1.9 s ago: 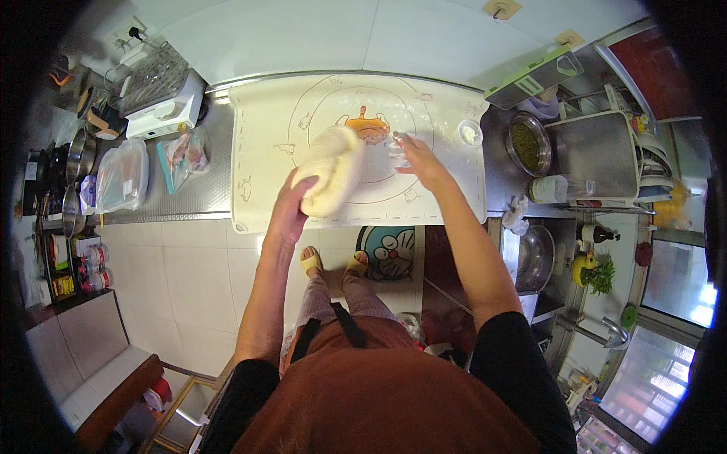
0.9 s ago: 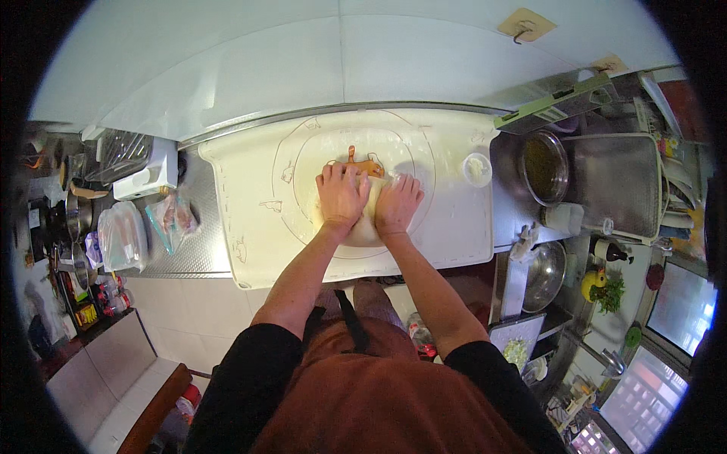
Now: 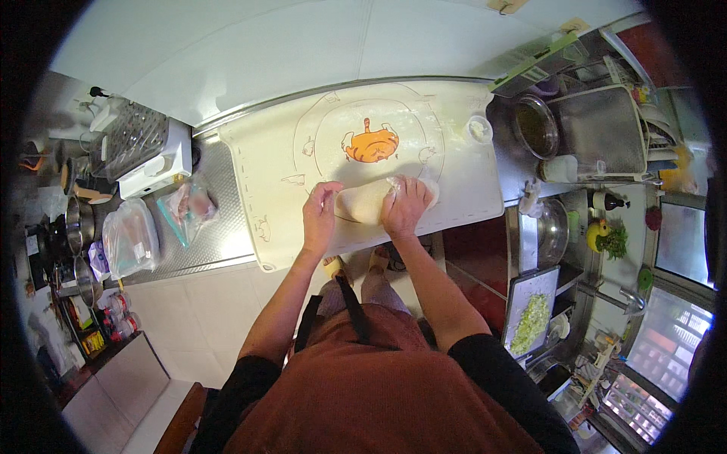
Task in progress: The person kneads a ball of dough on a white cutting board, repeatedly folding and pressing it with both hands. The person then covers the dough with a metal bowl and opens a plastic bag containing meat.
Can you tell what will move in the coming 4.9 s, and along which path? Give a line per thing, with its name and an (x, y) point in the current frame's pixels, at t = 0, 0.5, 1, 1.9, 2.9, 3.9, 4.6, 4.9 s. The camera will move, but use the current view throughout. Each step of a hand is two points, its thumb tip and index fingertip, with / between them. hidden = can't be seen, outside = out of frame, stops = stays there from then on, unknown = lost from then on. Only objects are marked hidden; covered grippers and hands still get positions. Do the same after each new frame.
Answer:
ball of white dough: (375, 201) (384, 170) (369, 158) (354, 194) (341, 180) (382, 145) (376, 180) (385, 165)
left hand: (331, 193)/(339, 187) (364, 165)/(353, 156) (345, 159)/(330, 155) (340, 193)/(332, 178) (322, 158)/(321, 152) (377, 110)/(368, 115) (331, 170)/(336, 165) (353, 147)/(360, 145)
right hand: (387, 192)/(394, 180) (393, 144)/(402, 140) (380, 125)/(390, 139) (345, 192)/(347, 175) (339, 160)/(347, 155) (391, 116)/(396, 118) (402, 167)/(415, 158) (406, 144)/(418, 141)

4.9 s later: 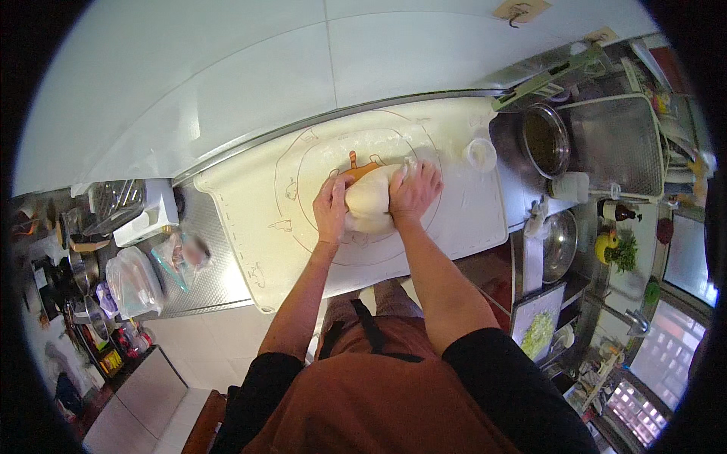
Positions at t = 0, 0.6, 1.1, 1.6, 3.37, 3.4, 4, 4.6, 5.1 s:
ball of white dough: (377, 197) (402, 194) (381, 229) (373, 189) (399, 199) (394, 208) (368, 226) (356, 189) (361, 245)
left hand: (340, 183)/(349, 179) (389, 221)/(374, 204) (375, 226)/(373, 207) (360, 150)/(354, 148) (375, 202)/(364, 188) (364, 206)/(357, 194) (364, 217)/(361, 201) (335, 150)/(331, 150) (321, 256)/(324, 248)
right hand: (399, 171)/(413, 165) (383, 152)/(393, 145) (384, 227)/(390, 207) (384, 157)/(390, 153) (386, 166)/(394, 159) (385, 181)/(392, 173) (369, 211)/(371, 198) (357, 150)/(366, 156) (372, 236)/(379, 214)

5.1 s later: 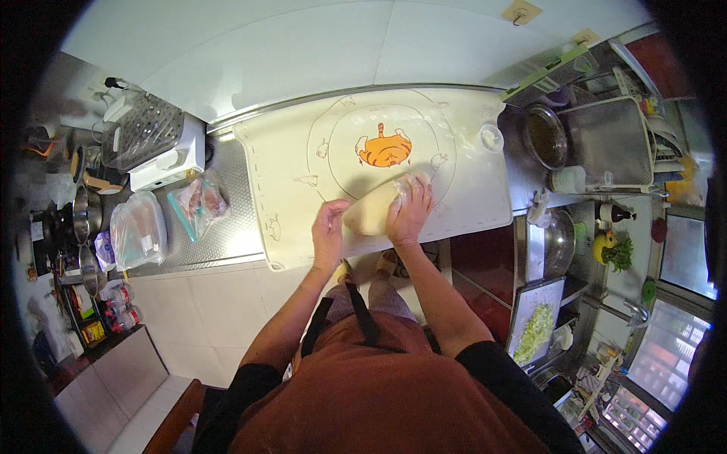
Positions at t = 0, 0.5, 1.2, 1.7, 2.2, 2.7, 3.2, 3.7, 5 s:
ball of white dough: (381, 207) (389, 173) (402, 171) (362, 212) (343, 187) (347, 200) (387, 176) (394, 156) (312, 212)
left hand: (341, 214)/(346, 204) (362, 165)/(366, 159) (385, 184)/(374, 175) (338, 218)/(336, 206) (305, 164)/(303, 165) (328, 189)/(328, 177) (392, 159)/(391, 145) (393, 134)/(390, 124) (307, 217)/(286, 207)
right hand: (391, 200)/(399, 181) (403, 151)/(411, 140) (398, 137)/(405, 133) (346, 221)/(344, 204) (317, 164)/(326, 158) (342, 191)/(350, 180) (398, 164)/(406, 158) (400, 134)/(403, 134) (423, 137)/(409, 133)

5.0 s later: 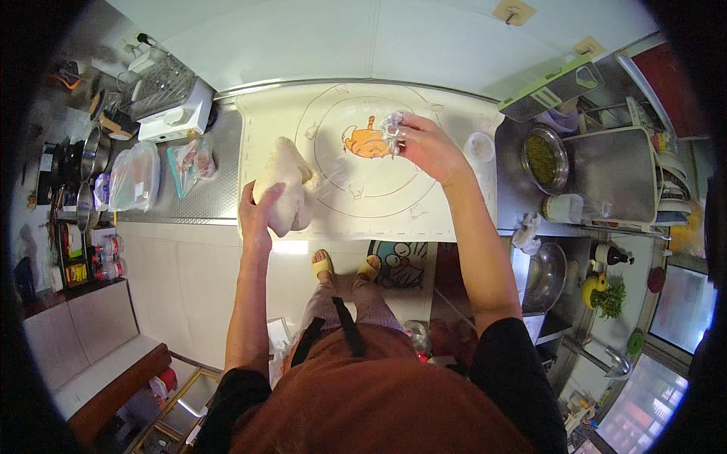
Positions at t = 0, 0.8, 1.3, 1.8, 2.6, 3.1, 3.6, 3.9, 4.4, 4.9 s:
ball of white dough: (286, 186) (357, 194) (357, 171) (359, 161) (377, 160) (383, 163) (375, 180) (395, 166) (404, 164) (349, 207)
left hand: (279, 188)/(265, 177) (344, 196)/(340, 179) (339, 180)/(321, 162) (337, 154)/(323, 142) (381, 138)/(373, 130) (377, 142)/(376, 137) (339, 163)/(342, 157) (375, 161)/(376, 154) (388, 184)/(379, 173) (329, 209)/(324, 195)
right hand: (400, 126)/(388, 121) (359, 185)/(368, 168) (351, 149)/(364, 140) (346, 134)/(358, 128) (390, 146)/(399, 144) (408, 122)/(400, 133) (408, 160)/(419, 153) (418, 148)/(428, 147) (402, 133)/(413, 136) (337, 213)/(337, 200)

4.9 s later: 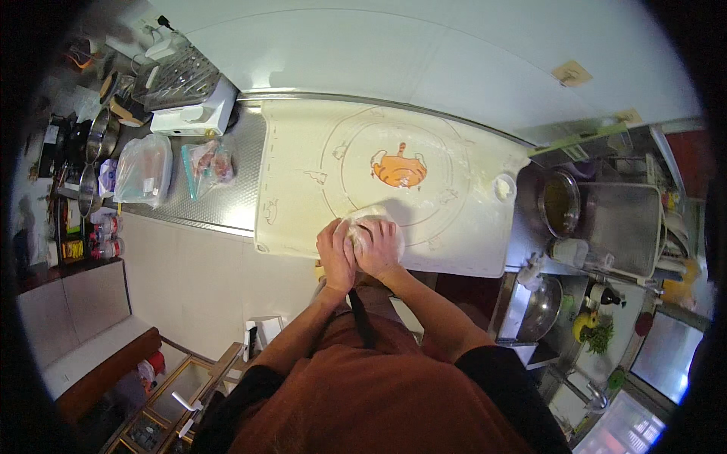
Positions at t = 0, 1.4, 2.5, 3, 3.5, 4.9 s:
ball of white dough: (370, 233) (383, 220) (376, 213) (380, 188) (402, 168) (376, 176)
left hand: (351, 233)/(348, 218) (380, 224)/(384, 203) (357, 195)/(368, 196) (350, 167)/(359, 168) (408, 185)/(385, 169) (373, 135)/(367, 134)
right hand: (357, 237)/(359, 224) (393, 219)/(402, 214) (395, 195)/(399, 186) (403, 174)/(413, 162) (407, 142)/(414, 138) (393, 149)/(399, 150)

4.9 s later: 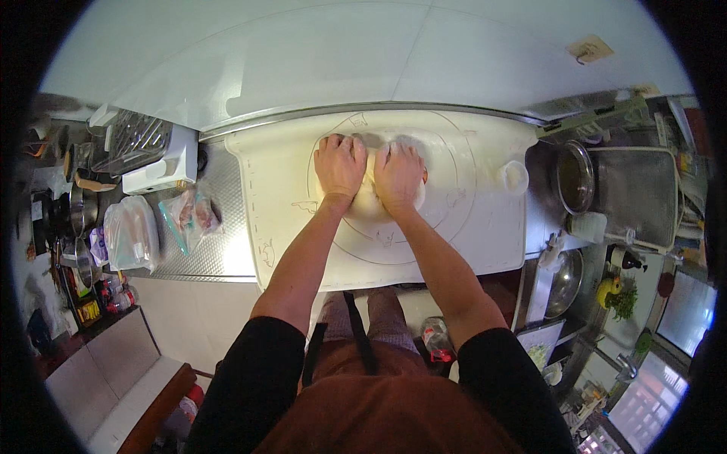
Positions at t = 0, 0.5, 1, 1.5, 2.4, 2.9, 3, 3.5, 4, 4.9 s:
ball of white dough: (371, 186) (372, 248) (390, 217) (413, 192) (395, 218) (398, 182) (400, 193) (392, 220) (416, 189) (417, 223)
left hand: (358, 143)/(352, 141) (346, 246)/(356, 237) (371, 213)/(375, 198) (399, 188)/(392, 172) (392, 183)/(388, 175) (394, 133)/(387, 137) (391, 154)/(391, 157) (351, 206)/(356, 198) (393, 200)/(385, 184) (419, 211)/(418, 192)
right hand: (384, 153)/(391, 150) (383, 224)/(393, 208) (405, 190)/(413, 171) (407, 150)/(414, 146) (410, 197)/(414, 190) (412, 150)/(418, 146) (412, 164)/(414, 157) (419, 206)/(431, 194) (431, 157)/(439, 158) (422, 216)/(429, 204)

